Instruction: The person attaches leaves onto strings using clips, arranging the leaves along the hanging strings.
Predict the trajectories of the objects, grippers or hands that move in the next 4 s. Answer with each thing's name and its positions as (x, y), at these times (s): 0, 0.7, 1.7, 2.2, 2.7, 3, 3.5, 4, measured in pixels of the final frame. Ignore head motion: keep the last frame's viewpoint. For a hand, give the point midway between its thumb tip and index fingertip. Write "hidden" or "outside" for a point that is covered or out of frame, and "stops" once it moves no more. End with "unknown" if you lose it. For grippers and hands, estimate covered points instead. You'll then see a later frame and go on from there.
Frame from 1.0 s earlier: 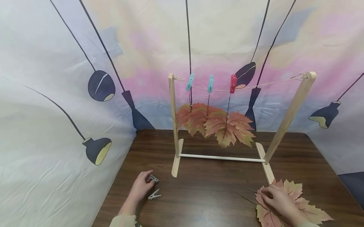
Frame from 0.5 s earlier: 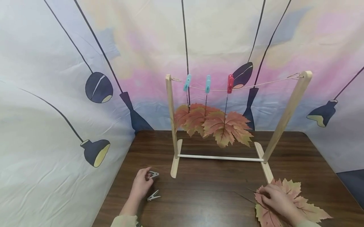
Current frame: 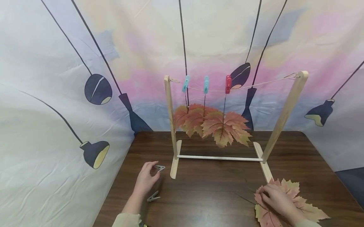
gray clothespin: (159, 168) (164, 164) (166, 156) (171, 151) (174, 146) (176, 141) (176, 135) (181, 122)
orange maple leaf: (291, 201) (291, 195) (288, 185) (279, 183) (275, 179) (272, 174) (268, 170) (266, 164)
left hand: (154, 168) (156, 165) (160, 155) (165, 151) (168, 144) (170, 140) (169, 133) (175, 120)
right hand: (256, 195) (260, 185) (262, 168) (265, 157) (266, 149) (266, 146) (263, 143) (262, 138)

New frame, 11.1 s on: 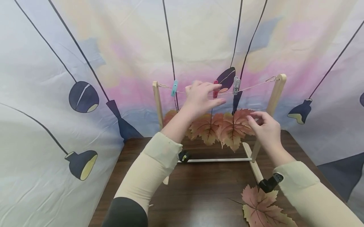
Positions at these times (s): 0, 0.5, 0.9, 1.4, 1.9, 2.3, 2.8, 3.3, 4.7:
left hand: (220, 93) (204, 109) (195, 123) (187, 139) (178, 158) (167, 173) (152, 186) (148, 197) (146, 205)
right hand: (246, 116) (245, 126) (241, 137) (234, 154) (231, 167) (230, 173) (229, 178) (229, 183) (230, 198)

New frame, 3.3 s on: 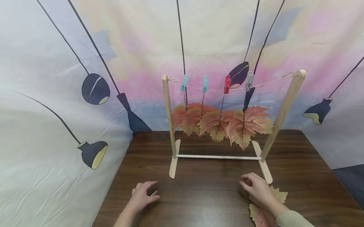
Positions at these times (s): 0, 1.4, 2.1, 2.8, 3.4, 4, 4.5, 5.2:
gray clothespin: (154, 194) (153, 196) (156, 194) (156, 193) (159, 183) (164, 177) (169, 167) (175, 157)
orange maple leaf: (265, 212) (267, 210) (271, 208) (272, 208) (273, 207) (274, 205) (272, 204) (272, 197)
left hand: (154, 190) (152, 197) (156, 194) (156, 194) (158, 183) (161, 177) (166, 167) (171, 153)
right hand: (237, 182) (237, 196) (237, 200) (236, 201) (238, 202) (240, 192) (242, 183) (246, 171)

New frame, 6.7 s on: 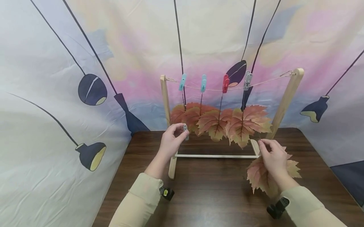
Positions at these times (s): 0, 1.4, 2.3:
gray clothespin: (186, 132) (207, 96) (237, 71)
orange maple leaf: (271, 171) (269, 153) (269, 142)
left hand: (182, 129) (205, 93) (236, 64)
right hand: (256, 142) (257, 121) (261, 109)

